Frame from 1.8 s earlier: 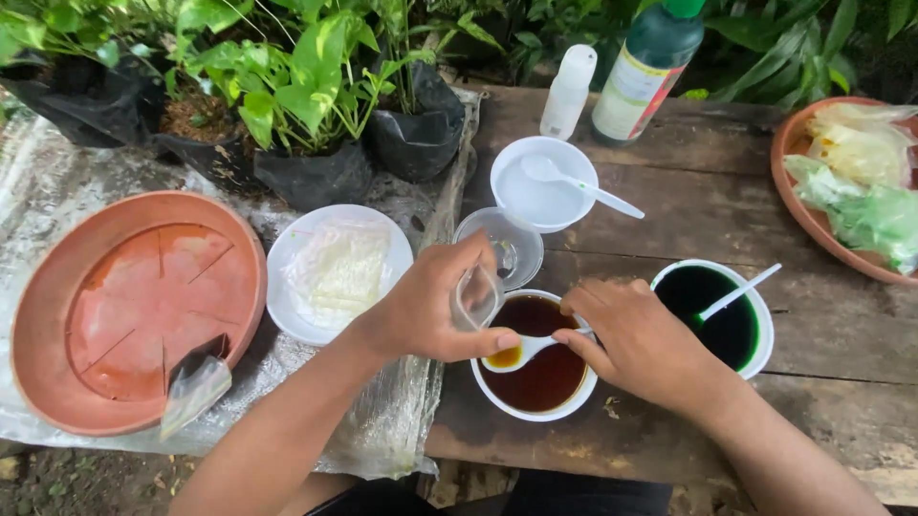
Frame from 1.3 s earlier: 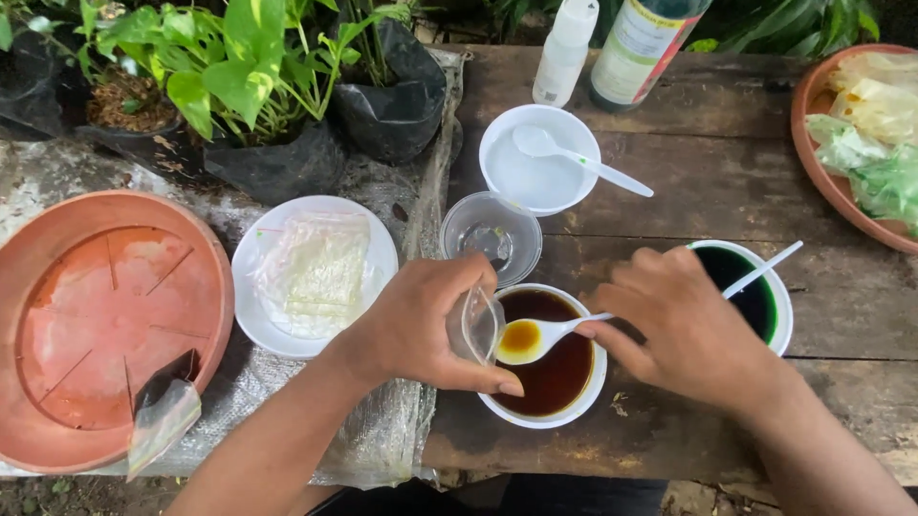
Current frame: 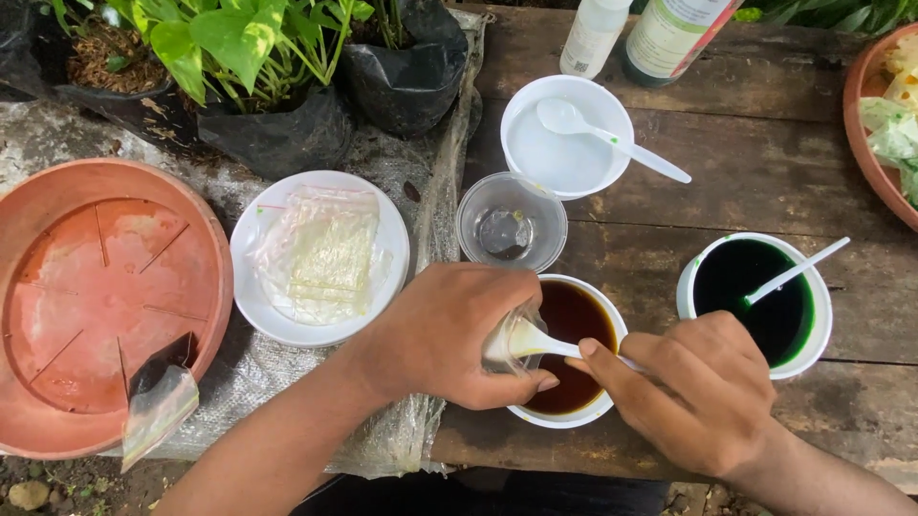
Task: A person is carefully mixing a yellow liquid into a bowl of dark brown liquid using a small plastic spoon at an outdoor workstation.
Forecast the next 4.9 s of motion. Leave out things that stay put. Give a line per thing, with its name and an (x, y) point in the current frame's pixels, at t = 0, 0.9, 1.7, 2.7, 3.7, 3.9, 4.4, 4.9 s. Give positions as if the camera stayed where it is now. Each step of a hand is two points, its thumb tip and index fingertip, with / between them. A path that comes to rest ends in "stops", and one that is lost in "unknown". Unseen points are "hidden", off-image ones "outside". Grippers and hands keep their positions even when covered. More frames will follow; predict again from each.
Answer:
small clear plastic bag: (514, 341) (503, 321) (506, 325) (511, 333) (512, 355) (517, 353) stops
white plastic spoon: (556, 345) (626, 338) (607, 343) (640, 342) (593, 343) (578, 342) (561, 346) (560, 347)
left hand: (552, 381)/(522, 320) (544, 377)/(499, 302) (548, 379)/(503, 305) (547, 376)/(522, 312) (554, 392)/(524, 329) stops
right hand: (611, 359)/(589, 351) (646, 326)/(666, 328) (615, 335)/(643, 332) (665, 324)/(700, 333) (623, 342)/(655, 334) (601, 344)/(635, 340) (573, 357)/(600, 339) (578, 363)/(597, 337)

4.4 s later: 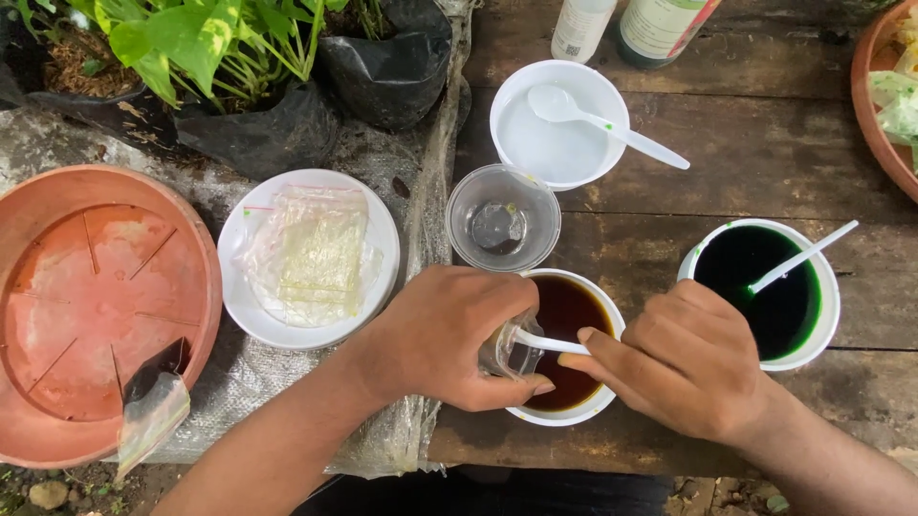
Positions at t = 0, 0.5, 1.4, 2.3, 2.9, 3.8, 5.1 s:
small clear plastic bag: (512, 351) (511, 350) (509, 342) (507, 338) (500, 335) (469, 309) (501, 306)
white plastic spoon: (552, 344) (552, 346) (557, 336) (645, 331) (615, 292) (617, 304) (585, 300)
left hand: (551, 387)/(516, 326) (550, 385)/(510, 328) (550, 379)/(519, 322) (546, 376)/(523, 312) (542, 378)/(513, 319) (550, 373)/(510, 310) (549, 349)/(500, 297)
right hand: (565, 355)/(592, 336) (571, 361)/(589, 334) (593, 353)/(603, 330) (695, 317)/(696, 311) (662, 290)/(638, 290) (632, 289)/(661, 293) (600, 287)/(639, 285)

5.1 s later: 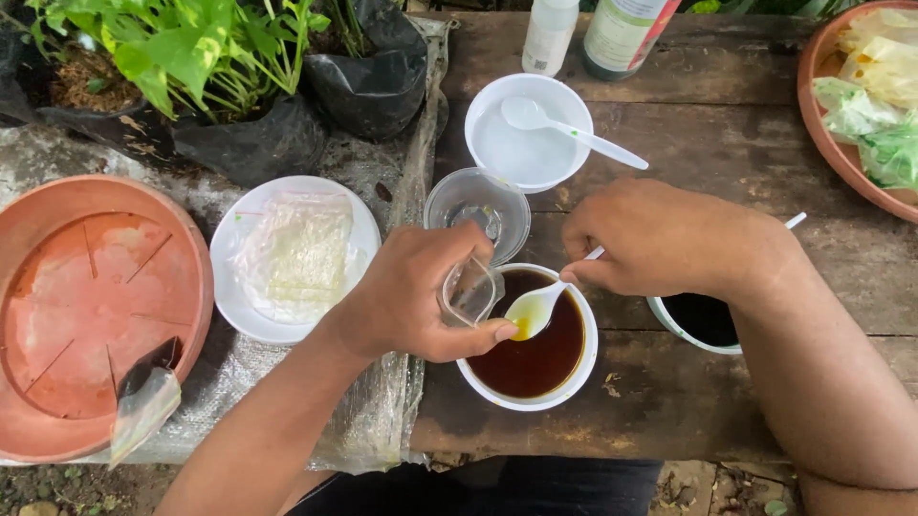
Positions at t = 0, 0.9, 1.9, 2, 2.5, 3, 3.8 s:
white plastic spoon: (555, 290) (570, 300) (602, 282) (620, 271) (588, 260) (520, 280) (508, 279)
right hand: (568, 277)/(603, 275) (579, 288)/(618, 288) (615, 264)/(653, 270) (642, 260)/(669, 264) (621, 255)/(632, 251) (543, 284)/(604, 294) (528, 287)/(573, 285)

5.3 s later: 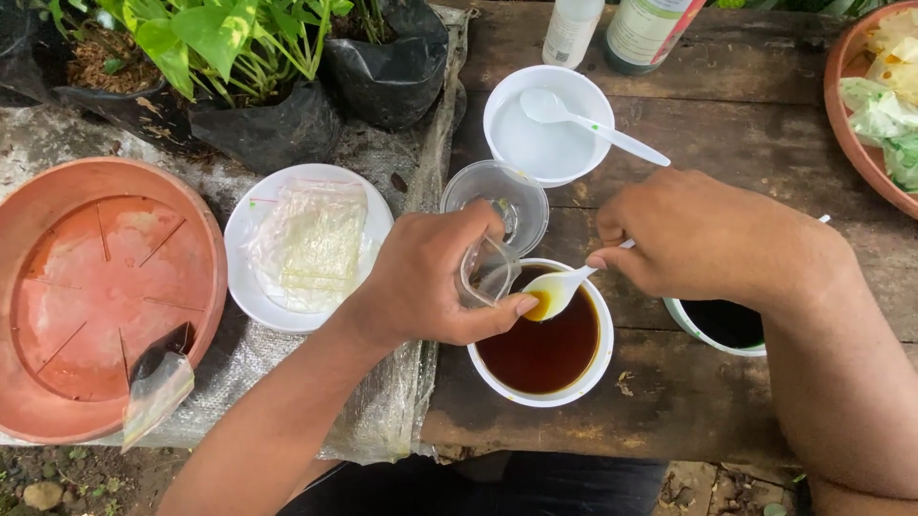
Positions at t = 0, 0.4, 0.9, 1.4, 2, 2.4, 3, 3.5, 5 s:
white plastic spoon: (577, 277) (574, 297) (569, 316) (587, 306) (623, 267) (576, 254) (546, 264) (544, 258) (565, 293)
right hand: (598, 263)/(622, 262) (588, 280)/(641, 280) (581, 298)/(620, 299) (601, 290)/(643, 287) (652, 255)/(693, 268) (613, 241)/(649, 257) (563, 269)/(624, 279) (567, 265)/(615, 276) (582, 281)/(613, 271)

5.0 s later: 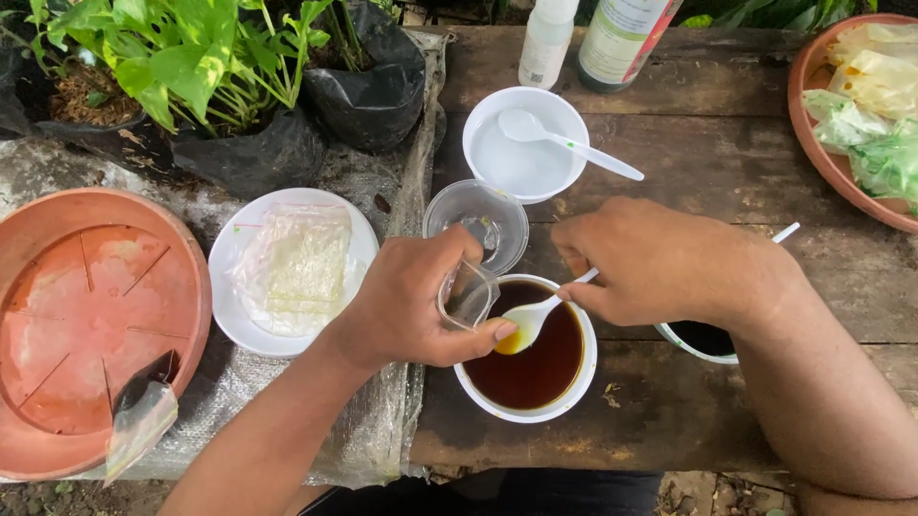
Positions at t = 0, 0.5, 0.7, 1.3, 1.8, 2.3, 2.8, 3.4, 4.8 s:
white plastic spoon: (546, 307) (541, 332) (542, 335) (548, 343) (565, 329) (611, 271) (544, 269) (548, 270) (534, 331)
right hand: (562, 295)/(592, 284) (557, 317)/(583, 304) (557, 319)/(585, 305) (559, 326)/(591, 310) (577, 311)/(612, 299) (635, 259)/(692, 258) (568, 269)/(614, 262) (585, 285)/(627, 263) (390, 498)/(395, 463)

